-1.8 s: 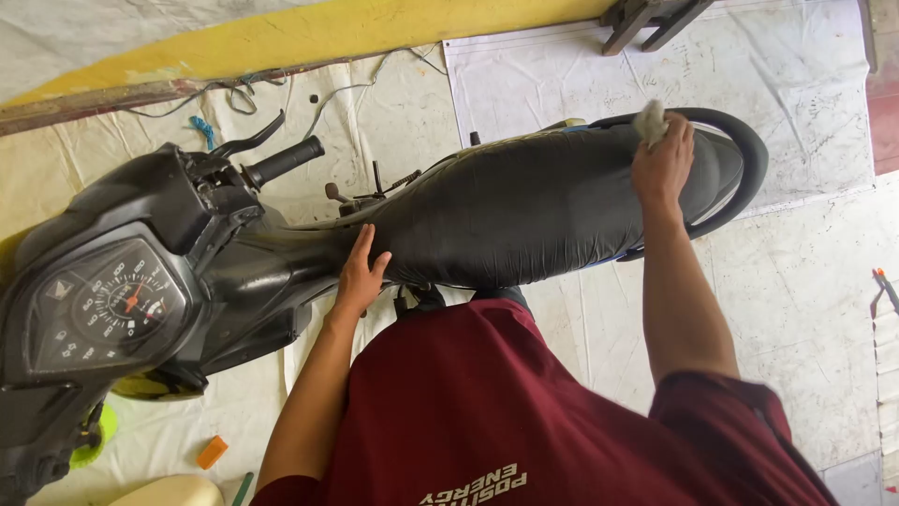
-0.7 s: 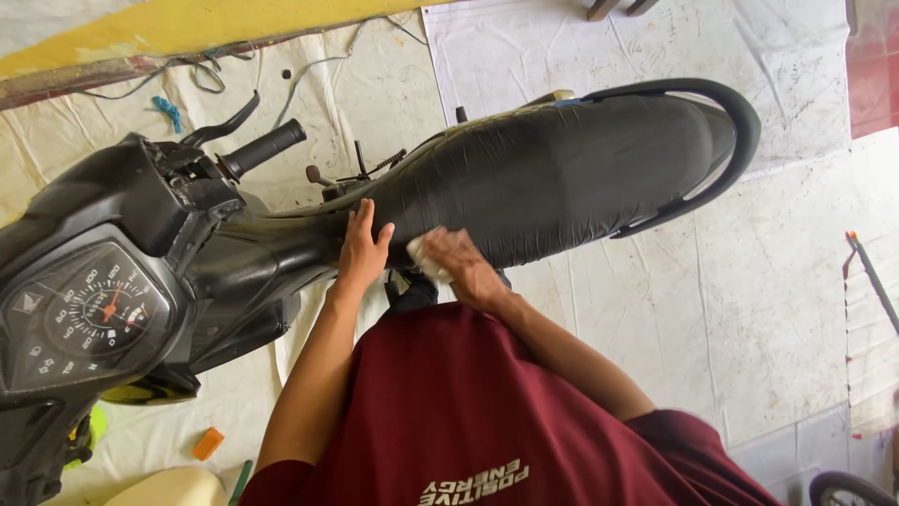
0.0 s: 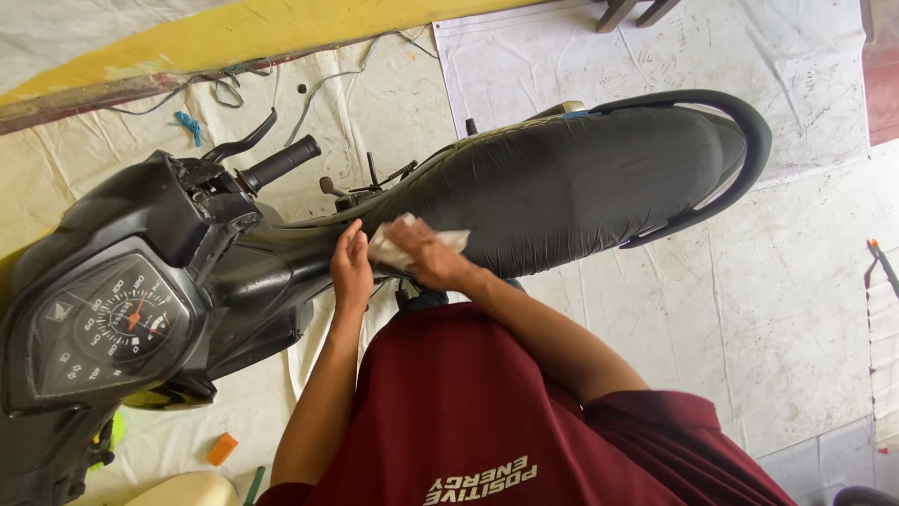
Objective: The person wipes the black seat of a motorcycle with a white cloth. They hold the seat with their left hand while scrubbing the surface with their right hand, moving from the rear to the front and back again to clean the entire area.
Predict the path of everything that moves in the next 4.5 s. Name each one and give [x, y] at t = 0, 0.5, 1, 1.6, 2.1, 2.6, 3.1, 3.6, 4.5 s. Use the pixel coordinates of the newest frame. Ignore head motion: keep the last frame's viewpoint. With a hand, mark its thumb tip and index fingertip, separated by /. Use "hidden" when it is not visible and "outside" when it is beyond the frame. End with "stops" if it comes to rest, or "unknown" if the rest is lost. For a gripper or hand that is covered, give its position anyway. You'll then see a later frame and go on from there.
white cleaning cloth: [405, 245] [434, 214] [438, 204] [449, 226] [438, 223] [461, 186] [609, 181] [491, 150] [547, 106]
left hand: [362, 236]/[360, 221] [406, 236]/[405, 240] [420, 195]/[426, 181] [415, 212]/[387, 203] [491, 212]/[455, 184] [504, 141]/[472, 135] [596, 180]/[607, 173] [504, 124]/[493, 134] [542, 87]/[530, 84]
right hand: [411, 255]/[384, 228] [450, 200]/[441, 181] [463, 220]/[460, 179] [515, 194]/[512, 164] [653, 140]/[675, 109] [706, 126]/[728, 110] [717, 118]/[732, 105] [730, 117]/[745, 104] [748, 105]/[741, 116]

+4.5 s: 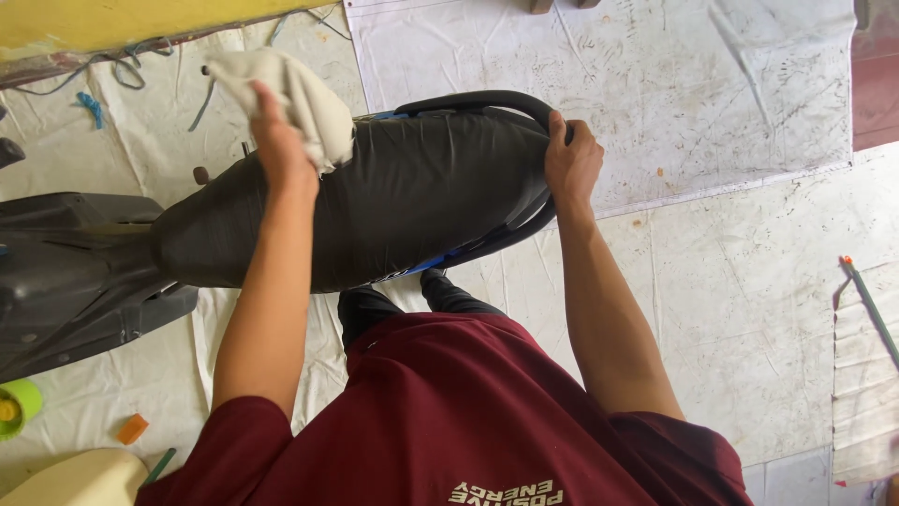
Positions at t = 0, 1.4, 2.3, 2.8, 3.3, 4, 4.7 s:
white cleaning cloth: [295, 105] [482, 169] [404, 189] [429, 217] [364, 148] [395, 118] [465, 178]
left hand: [256, 85]/[281, 79] [492, 222]/[517, 204] [428, 217]/[433, 198] [330, 234]/[323, 178] [225, 231]/[179, 216] [216, 231]/[192, 211] [226, 231]/[201, 210]
right hand: [557, 110]/[564, 123] [550, 105]/[547, 146] [548, 129]/[571, 125] [439, 214]/[446, 208] [339, 169]/[338, 137] [375, 135]/[389, 110] [467, 163]/[484, 147]

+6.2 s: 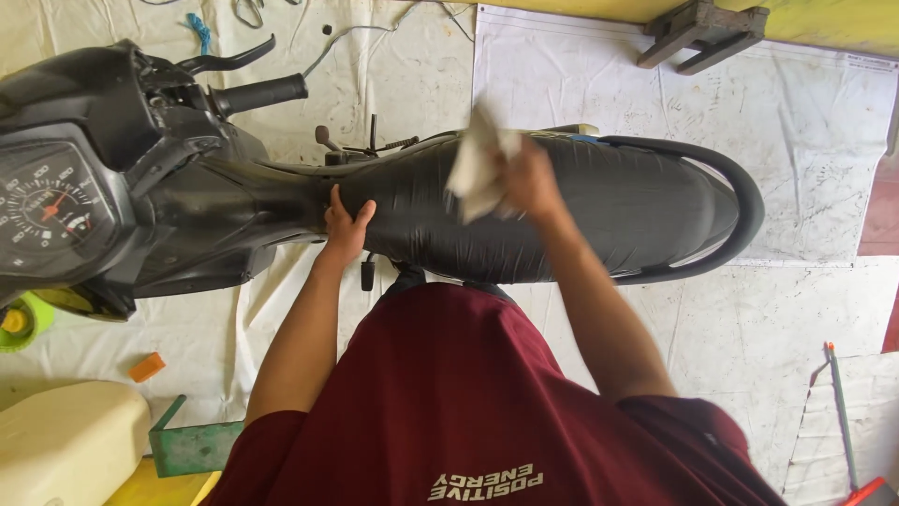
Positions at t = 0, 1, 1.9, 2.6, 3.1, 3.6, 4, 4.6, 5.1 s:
white cleaning cloth: [482, 166] [446, 163] [401, 253] [440, 261] [496, 188] [564, 134] [458, 260] [584, 160] [346, 229]
left hand: [372, 203]/[332, 186] [341, 208]/[330, 186] [308, 211]/[313, 200] [394, 216]/[352, 176] [387, 214]/[355, 177] [383, 216]/[351, 180] [379, 212]/[347, 175] [375, 223]/[344, 190] [322, 241]/[334, 232]
right hand: [502, 161]/[494, 149] [442, 179]/[431, 156] [414, 285]/[391, 273] [426, 283]/[423, 272] [486, 223]/[499, 199] [561, 154]/[557, 136] [474, 246]/[476, 239] [551, 158]/[548, 131] [334, 224]/[342, 219]

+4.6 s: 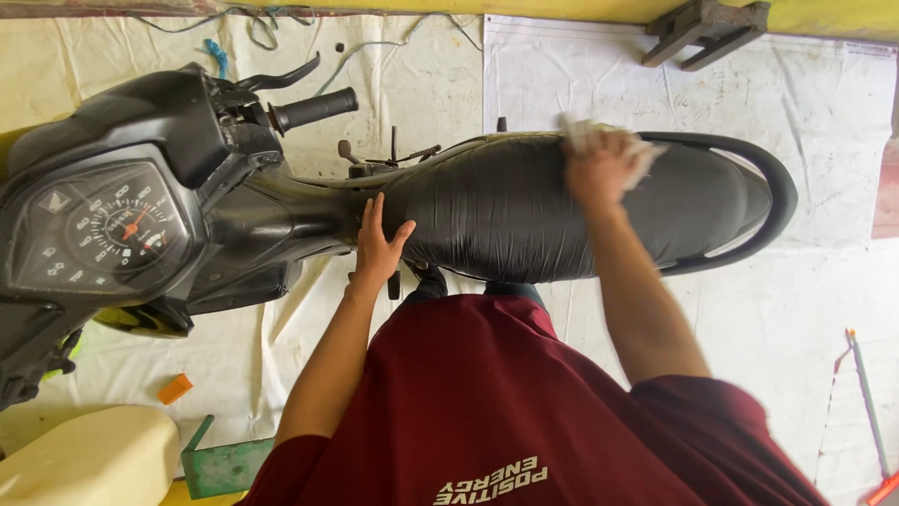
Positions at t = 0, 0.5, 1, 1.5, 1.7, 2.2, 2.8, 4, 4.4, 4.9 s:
white cleaning cloth: [612, 150] [388, 229] [478, 209] [508, 191] [504, 224] [482, 227] [459, 149] [681, 201] [514, 200] [712, 182]
left hand: [412, 223]/[379, 193] [364, 243]/[372, 234] [444, 197]/[398, 166] [466, 215]/[469, 204] [487, 262]/[472, 239] [517, 231]/[499, 201] [487, 140]/[472, 143] [683, 236]/[717, 206] [514, 221]/[533, 194] [717, 217]/[744, 191]
right hand: [579, 151]/[574, 125] [383, 223]/[385, 219] [517, 208]/[526, 152] [558, 195]/[554, 184] [554, 250]/[551, 242] [737, 171]/[763, 150] [756, 172]/[752, 178] [773, 165]/[772, 167] stops

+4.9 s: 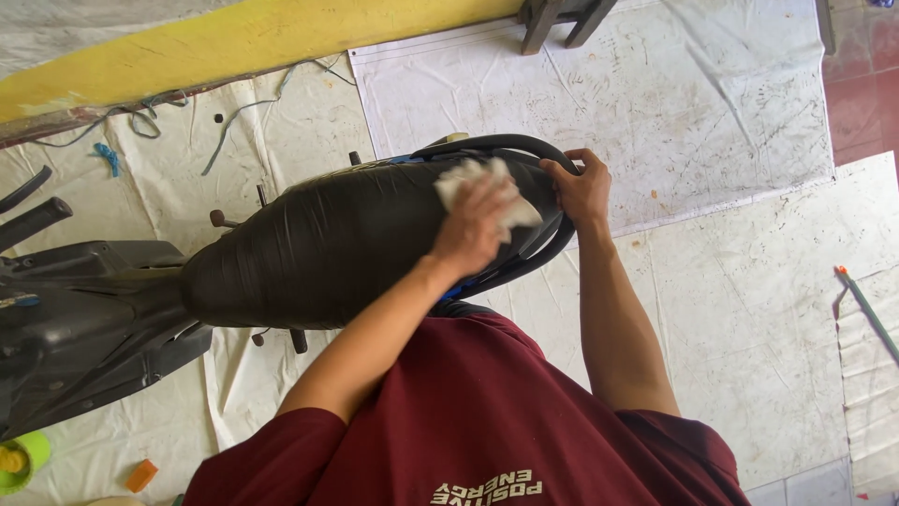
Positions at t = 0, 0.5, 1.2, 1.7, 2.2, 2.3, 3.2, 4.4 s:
white cleaning cloth: [485, 194] [415, 183] [489, 172] [217, 257] [402, 245] [416, 258] [432, 280] [510, 202]
left hand: [504, 228]/[519, 196] [438, 202]/[441, 167] [499, 187]/[496, 161] [233, 253]/[221, 249] [430, 250]/[440, 242] [417, 275]/[437, 254] [441, 292]/[456, 278] [244, 288]/[197, 258]
right hand: [542, 161]/[557, 161] [542, 163]/[558, 165] [570, 154]/[562, 172] [566, 153]/[560, 171] [569, 156]/[565, 176] [567, 157]/[565, 175] [536, 176]/[566, 159] [501, 221]/[502, 184]

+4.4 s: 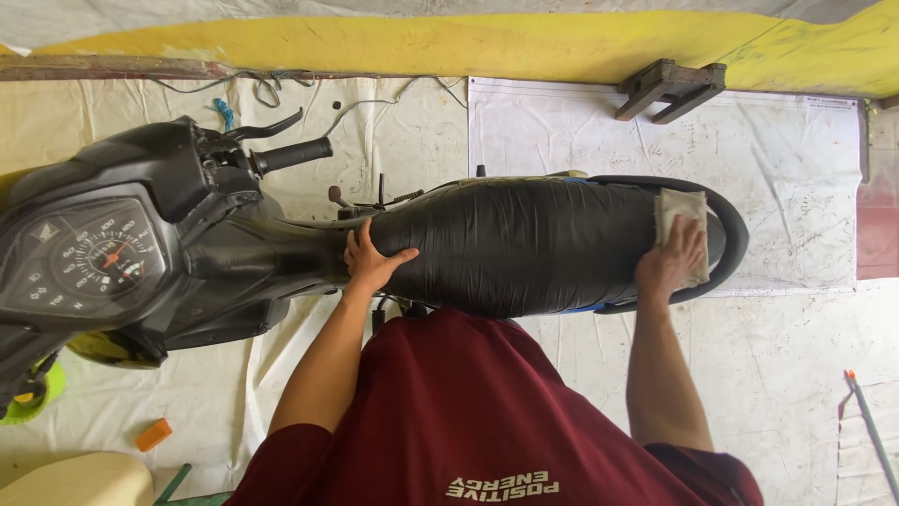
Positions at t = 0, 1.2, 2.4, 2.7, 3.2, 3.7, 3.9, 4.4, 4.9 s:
white cleaning cloth: [681, 231] [472, 262] [541, 200] [543, 184] [438, 197] [582, 245] [606, 194] [492, 252] [412, 236]
left hand: [416, 255]/[366, 218] [399, 239]/[362, 219] [358, 228]/[354, 227] [359, 227]/[356, 225] [357, 228]/[354, 227] [356, 232]/[356, 234] [356, 227]/[357, 230] [388, 269]/[369, 246] [363, 245]/[363, 233]
right hand: [666, 245]/[680, 214] [463, 287]/[450, 265] [510, 217]/[524, 188] [509, 199]/[518, 175] [420, 219]/[420, 196] [598, 245]/[594, 248] [598, 203]/[621, 194] [505, 252]/[503, 254] [410, 261]/[413, 233]

